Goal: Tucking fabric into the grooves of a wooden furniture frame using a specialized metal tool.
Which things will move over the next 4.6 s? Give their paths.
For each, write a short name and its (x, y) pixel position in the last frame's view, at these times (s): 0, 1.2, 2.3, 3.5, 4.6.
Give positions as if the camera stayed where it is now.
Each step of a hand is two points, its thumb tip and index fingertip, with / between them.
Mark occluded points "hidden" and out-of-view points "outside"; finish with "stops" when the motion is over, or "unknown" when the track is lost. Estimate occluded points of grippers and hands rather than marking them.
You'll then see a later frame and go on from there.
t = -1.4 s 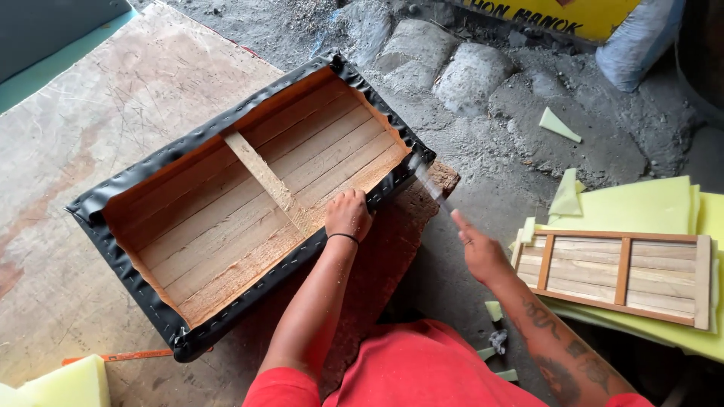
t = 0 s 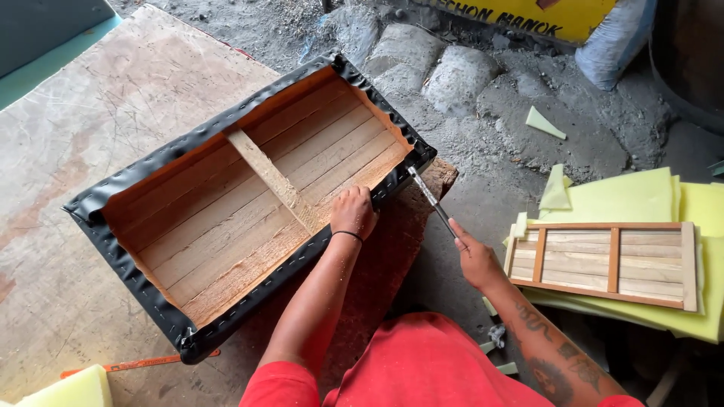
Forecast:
red-handled metal tool: (436, 205) (450, 185) (439, 196) (425, 203) (423, 214)
left hand: (371, 209)/(365, 197) (355, 230)/(343, 219) stops
right hand: (458, 243)/(451, 223) (471, 235)/(464, 210) (466, 245)/(459, 224) (452, 240)/(442, 218) (450, 246)/(439, 227)

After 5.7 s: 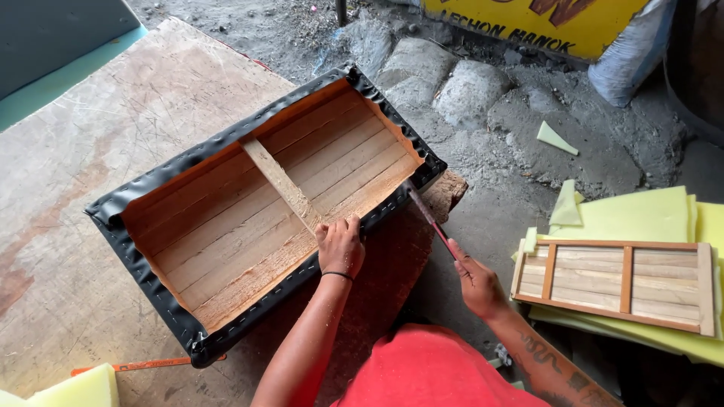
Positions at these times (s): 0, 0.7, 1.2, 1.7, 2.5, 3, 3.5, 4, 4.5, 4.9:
wooden frame covered in black vinyl: (268, 207) (270, 207) (270, 207) (269, 206) (269, 208) (270, 207) (271, 206) (270, 206) (274, 206) (290, 198)
red-handled metal tool: (432, 222) (429, 228) (426, 229) (421, 235) (411, 236) (413, 236) (416, 238) (431, 225) (420, 237) (415, 228)
right hand: (458, 262)/(449, 241) (457, 273)/(448, 254) (445, 268)/(437, 246) (445, 272)/(435, 254) (440, 274)/(430, 256) (445, 275)/(433, 255) (447, 273)/(434, 253) (455, 266)/(446, 244) (450, 273)/(438, 254) (452, 264)/(438, 242)

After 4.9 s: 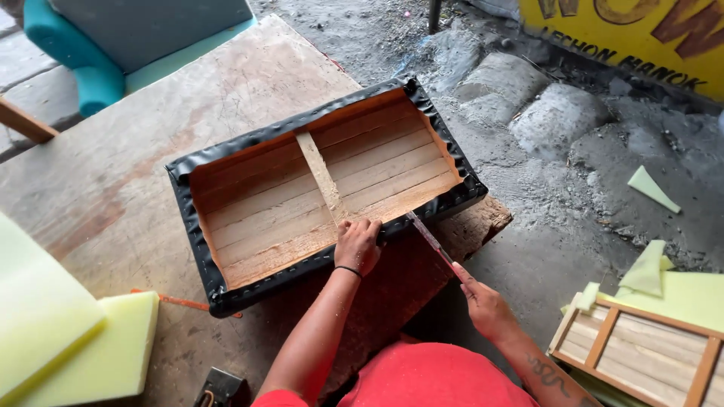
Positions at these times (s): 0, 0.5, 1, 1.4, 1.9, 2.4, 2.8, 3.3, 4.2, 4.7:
red-handled metal tool: (436, 244) (442, 236) (431, 227) (434, 228) (428, 242) (426, 220) (429, 231) (429, 244) (419, 250) (417, 238)
left hand: (382, 243)/(377, 229) (319, 260)/(311, 240) (318, 266)/(314, 246) (319, 266)/(317, 247) stops
right hand: (465, 289)/(456, 264) (470, 266)/(458, 246) (465, 261)/(451, 239) (471, 268)/(456, 246) (464, 273)/(447, 253) (467, 263)/(452, 240) (469, 275)/(455, 253) (466, 281)/(450, 259) (456, 284)/(441, 262) (451, 277)/(436, 253)

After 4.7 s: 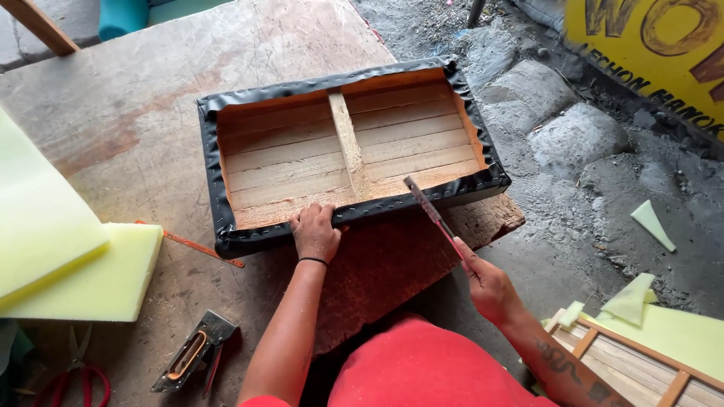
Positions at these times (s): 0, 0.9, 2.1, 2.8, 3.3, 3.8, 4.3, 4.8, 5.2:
red-handled metal tool: (437, 218) (433, 231) (419, 227) (414, 229) (419, 223) (409, 237) (402, 225) stops
left hand: (330, 232)/(333, 212) (330, 229)/(333, 209) (331, 229)/(333, 206) (333, 230)/(335, 208) (335, 228)/(334, 207) (335, 227)/(333, 204) (299, 228)/(301, 209) stops
right hand: (463, 262)/(453, 236) (464, 266)/(450, 244) (446, 266)/(436, 243) (440, 272)/(430, 249) (437, 278)/(433, 253) (433, 284)/(426, 260) (428, 268)/(421, 246) stops

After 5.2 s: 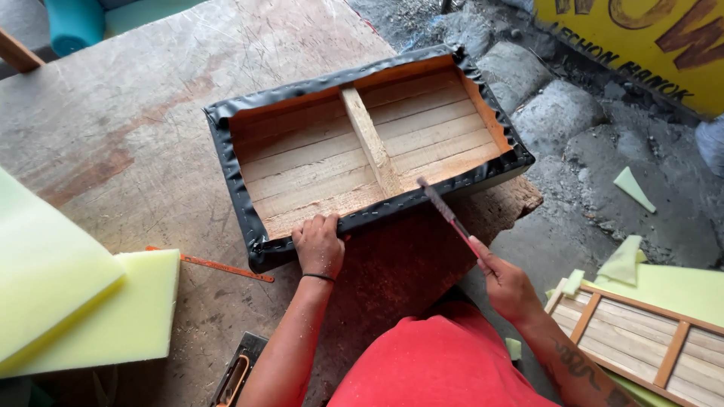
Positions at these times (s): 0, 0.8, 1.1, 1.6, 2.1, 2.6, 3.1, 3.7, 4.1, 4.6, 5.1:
red-handled metal tool: (452, 219) (455, 218) (442, 223) (433, 231) (449, 221) (436, 235) (441, 226) (426, 229) (436, 221) (428, 234) (439, 222)
right hand: (483, 261)/(471, 240) (485, 267)/(475, 246) (476, 271)/(465, 249) (472, 270)/(459, 250) (481, 268)/(471, 247) (475, 275)/(460, 254) (469, 265)/(456, 242) (459, 262)/(446, 239) (464, 257)/(451, 233) (464, 270)/(449, 248) (471, 263)/(459, 239)

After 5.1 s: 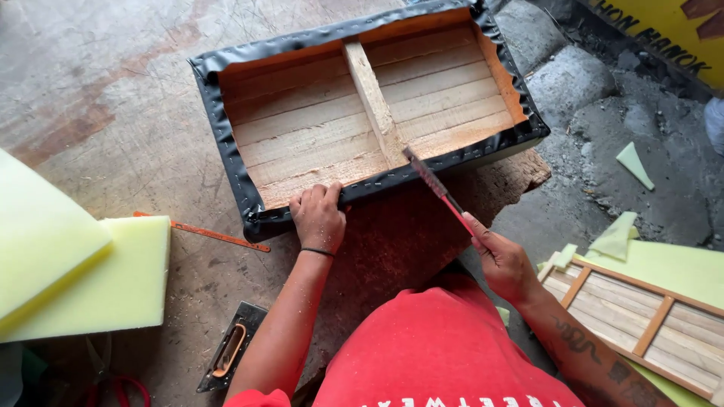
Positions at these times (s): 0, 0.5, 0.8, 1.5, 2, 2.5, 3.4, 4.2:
red-handled metal tool: (445, 196) (422, 214) (421, 216) (424, 214) (425, 217) (416, 212) (418, 205) (397, 204)
left hand: (333, 211)/(338, 188) (333, 210)/(339, 188) (331, 212)/(339, 188) (332, 213)/(337, 189) (325, 216)/(307, 179) (304, 221)/(298, 198) stops
right hand: (476, 240)/(464, 214) (460, 249)/(444, 228) (456, 251)/(440, 228) (463, 249)/(446, 227) (461, 251)/(445, 228) (451, 244)/(433, 222) (452, 238)/(438, 216) (430, 238)/(415, 216)

